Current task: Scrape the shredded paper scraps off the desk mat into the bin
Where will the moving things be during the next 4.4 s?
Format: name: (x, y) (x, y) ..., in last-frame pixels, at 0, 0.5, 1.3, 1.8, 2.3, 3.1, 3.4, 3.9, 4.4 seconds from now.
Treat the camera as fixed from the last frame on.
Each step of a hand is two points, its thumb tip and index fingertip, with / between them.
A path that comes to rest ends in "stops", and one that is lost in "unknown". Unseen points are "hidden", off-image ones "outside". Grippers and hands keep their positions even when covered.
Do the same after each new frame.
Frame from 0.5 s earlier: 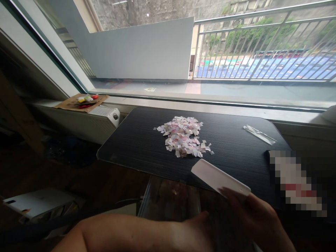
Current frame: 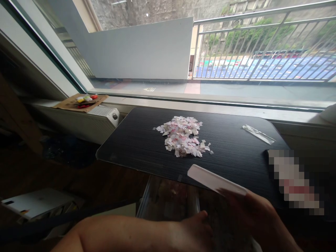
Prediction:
pale pink flat tray scraper: (216, 182) (204, 182) (233, 162) (233, 165) (232, 165) (233, 170) (230, 169) (224, 168) (234, 175)
clear plastic bin: (198, 214) (196, 214) (184, 211) (185, 212) (182, 220) (178, 214) stops
left hand: (207, 246)/outside (210, 248)/(203, 250) (191, 246)/(183, 244) (190, 247)/(183, 246) outside (178, 249)/(170, 248) (180, 250)/(172, 248) (180, 249)/(172, 247) (181, 251)/(173, 249)
right hand: (224, 197)/(217, 194) (215, 189)/(208, 190) (239, 177)/(233, 174) (240, 178)/(235, 177) (239, 174)/(232, 172) (242, 184)/(237, 182) (239, 180)/(232, 176) (236, 178)/(229, 175) (243, 185)/(238, 185)

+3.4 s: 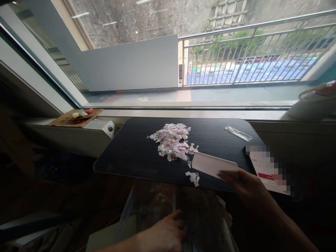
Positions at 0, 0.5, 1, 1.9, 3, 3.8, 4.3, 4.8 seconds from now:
pale pink flat tray scraper: (214, 167) (209, 167) (217, 172) (213, 172) (209, 176) (209, 162) (201, 153) (202, 163)
clear plastic bin: (176, 216) (176, 216) (176, 217) (176, 218) (176, 218) (182, 220) (183, 217) (183, 218)
left hand: (179, 250)/(171, 249) (179, 250)/(171, 249) (180, 251)/(172, 250) (178, 250)/(171, 251) (179, 249)/outside outside outside outside
right hand: (221, 175)/(217, 172) (219, 174)/(214, 173) (224, 179)/(221, 180) (221, 177)/(216, 177) (216, 181)/(213, 183) (214, 172)/(212, 170) (208, 162)/(205, 159) (208, 173)/(204, 169)

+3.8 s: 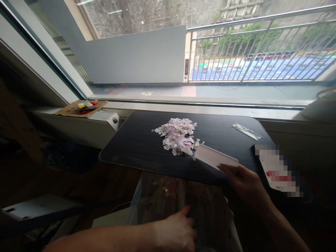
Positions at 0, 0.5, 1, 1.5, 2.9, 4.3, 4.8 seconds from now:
pale pink flat tray scraper: (216, 158) (207, 148) (208, 158) (206, 168) (200, 176) (199, 170) (191, 173)
clear plastic bin: (184, 212) (185, 209) (185, 210) (186, 210) (191, 209) stops
left hand: (186, 248)/(181, 248) (189, 247)/(183, 247) (189, 246)/(182, 247) (193, 245)/(186, 246) (214, 240)/(203, 239) (203, 237)/(195, 241) (193, 240)/(186, 246)
right hand: (220, 168)/(218, 166) (215, 157)/(211, 155) (214, 169)/(210, 164) (211, 176)/(207, 173) (206, 183)/(203, 182) (204, 180)/(202, 180) (200, 178)/(194, 178)

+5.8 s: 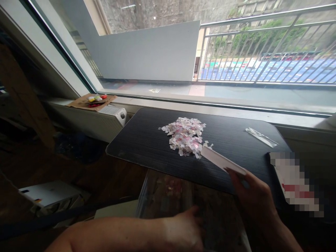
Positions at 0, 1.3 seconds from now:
pale pink flat tray scraper: (223, 162) (212, 176)
right hand: (229, 175)/(225, 170) (220, 187)/(214, 184)

